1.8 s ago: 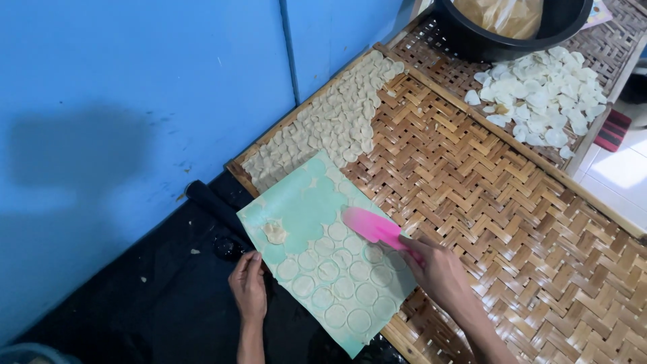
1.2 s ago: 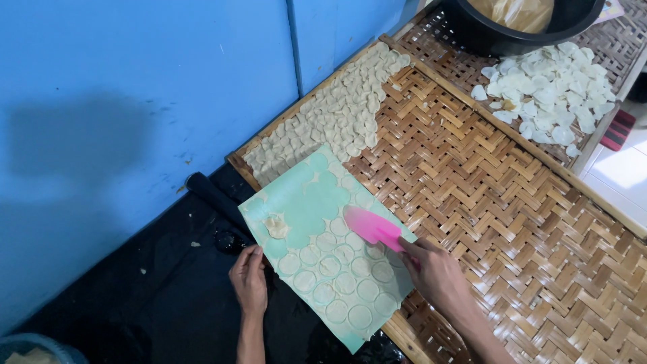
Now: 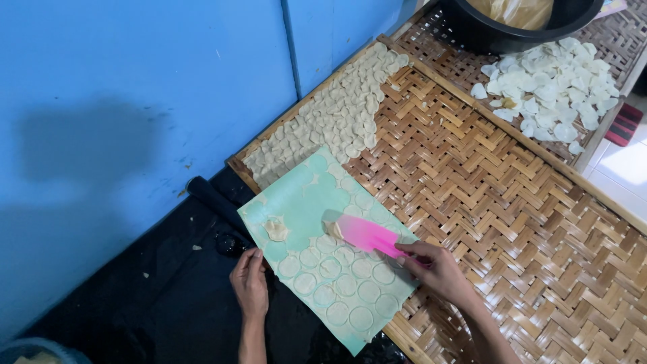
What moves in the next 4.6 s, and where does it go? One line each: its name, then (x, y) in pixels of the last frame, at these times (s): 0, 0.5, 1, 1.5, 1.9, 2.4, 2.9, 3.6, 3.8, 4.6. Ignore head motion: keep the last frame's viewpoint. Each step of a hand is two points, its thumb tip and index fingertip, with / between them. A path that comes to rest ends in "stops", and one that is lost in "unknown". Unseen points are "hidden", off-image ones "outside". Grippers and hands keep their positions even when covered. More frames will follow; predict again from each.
pink spatula: (371, 236) (372, 210) (420, 98) (431, 78) (426, 83) (394, 213) (392, 218) (395, 187) (420, 135) (440, 85)
round dough piece: (335, 229) (338, 200) (399, 84) (407, 64) (407, 64) (407, 64) (407, 64) hidden hidden hidden
round dough piece: hidden hidden hidden hidden hidden (364, 198) (364, 198) (366, 174) (396, 120) (416, 71)
right hand: (402, 262)/(397, 250) (398, 236)/(393, 224) (429, 122)/(434, 115) (438, 96)/(440, 93) (437, 107)/(441, 98) (419, 237)/(417, 226) (414, 243)/(414, 232) (415, 217)/(413, 207) (434, 163)/(435, 155) (443, 106)/(448, 99)

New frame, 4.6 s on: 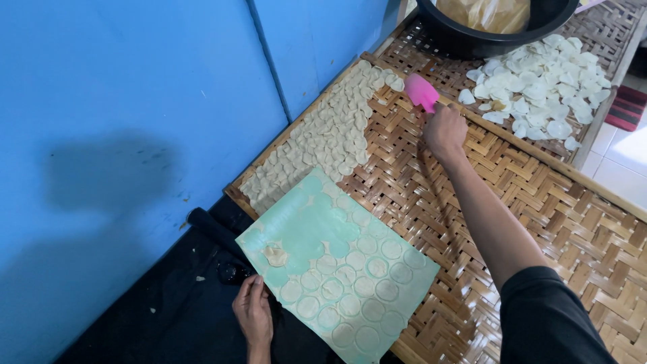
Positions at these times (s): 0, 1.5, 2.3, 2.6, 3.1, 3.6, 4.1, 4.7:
pink spatula: (424, 94) (395, 227) (397, 193) (421, 123) (428, 98) (383, 192) (406, 243) (396, 240)
round dough piece: hidden (369, 217) (369, 180) (399, 111) (401, 88) stops
right hand: (429, 115)/(433, 107) (417, 254)/(418, 242) (418, 223)/(416, 215) (432, 148)/(437, 140) (437, 119)/(438, 116) (410, 211)/(407, 200) (438, 268)/(436, 257) (429, 266)/(424, 253)

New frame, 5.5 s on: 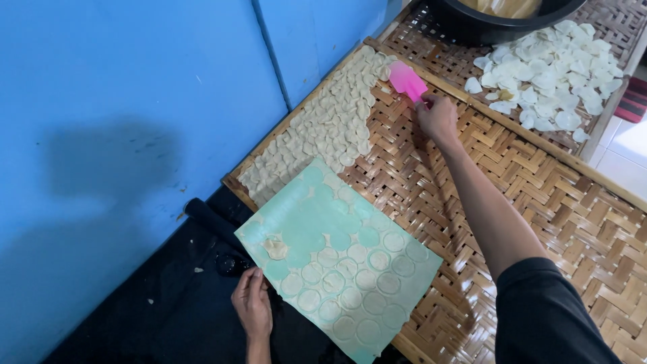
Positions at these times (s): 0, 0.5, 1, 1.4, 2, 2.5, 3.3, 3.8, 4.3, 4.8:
pink spatula: (408, 83) (410, 70) (386, 198) (387, 202) (380, 204) (390, 189) (380, 204) (397, 155) (406, 82) (406, 69)
round dough piece: (386, 71) (403, 78) (403, 78) (403, 78) hidden hidden hidden hidden hidden hidden
round dough piece: hidden hidden hidden (349, 193) (349, 193) (349, 193) (346, 192) (368, 143) (392, 65) (396, 74)
right hand: (418, 103)/(423, 96) (427, 101)/(426, 80) (411, 222)/(412, 210) (408, 224)/(410, 215) (405, 229)/(403, 216) (412, 213)/(413, 203) (403, 225)/(401, 216) (416, 181)/(416, 174) (419, 99)/(420, 94) (432, 96)/(427, 76)

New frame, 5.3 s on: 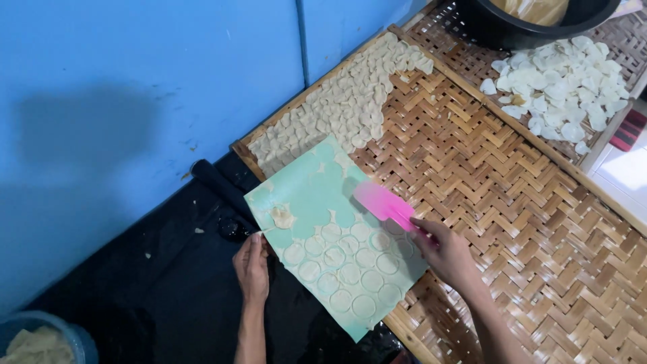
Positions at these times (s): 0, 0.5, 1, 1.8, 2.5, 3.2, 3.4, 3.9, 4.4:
pink spatula: (388, 206) (377, 237) (374, 246) (380, 216) (420, 79) (394, 133) (366, 233) (365, 257) (356, 251)
round dough piece: hidden (344, 226) (344, 226) (348, 203) (402, 64) (402, 72) hidden hidden hidden
left hand: (255, 236)/(269, 234) (270, 244)/(273, 236) (272, 245)/(275, 238) stops
right hand: (414, 234)/(413, 220) (402, 267)/(401, 251) (398, 274)/(397, 256) (403, 244)/(401, 234) (426, 99)/(431, 94) (415, 162)/(413, 152) (397, 253)/(391, 244) (391, 282)/(389, 267) (386, 275)/(381, 260)

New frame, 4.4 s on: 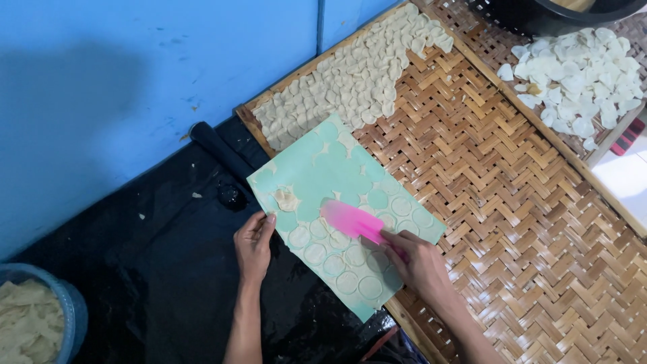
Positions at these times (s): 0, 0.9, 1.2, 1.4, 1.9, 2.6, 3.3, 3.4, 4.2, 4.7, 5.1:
pink spatula: (357, 223) (357, 229) (355, 229) (386, 184) (433, 59) (444, 68) (341, 228) (337, 225) (336, 216) (329, 218) (344, 215)
round dough piece: (330, 213) (323, 222) (323, 223) (356, 170) (417, 39) (421, 39) hidden hidden hidden hidden hidden
left hand: (271, 216)/(275, 208) (271, 216)/(276, 209) (273, 218)/(276, 210) (274, 217)/(276, 209) (273, 215)/(276, 208) (270, 214)/(277, 210) (270, 204)/(268, 193) stops
right hand: (386, 249)/(382, 234) (386, 251)/(381, 243) (388, 251)/(383, 240) (413, 214)/(407, 204) (440, 85)/(446, 80) (454, 103)/(459, 86) (369, 260)/(366, 242) (364, 258)/(361, 239) (365, 252)/(362, 233) (356, 247)/(355, 232) (369, 247)/(369, 232)

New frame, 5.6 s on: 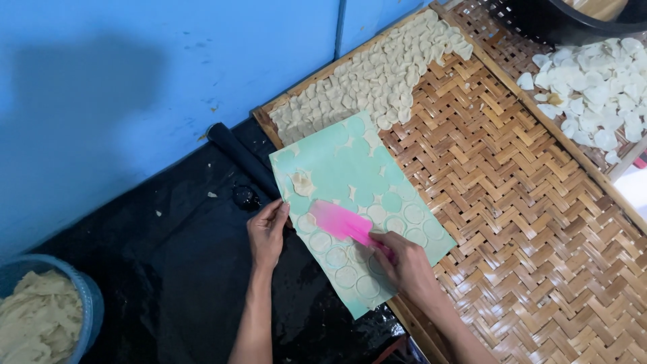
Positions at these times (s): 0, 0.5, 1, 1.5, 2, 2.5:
pink spatula: (347, 223) (354, 221) (441, 103) (454, 76) (403, 139) (365, 239)
round dough piece: (314, 214) (323, 208) (426, 81) (443, 57) hidden hidden
right hand: (377, 249)/(371, 236) (382, 248)/(376, 237) (446, 133)/(451, 127) (457, 97)/(461, 94) (426, 170)/(425, 160) (399, 264)/(393, 250)

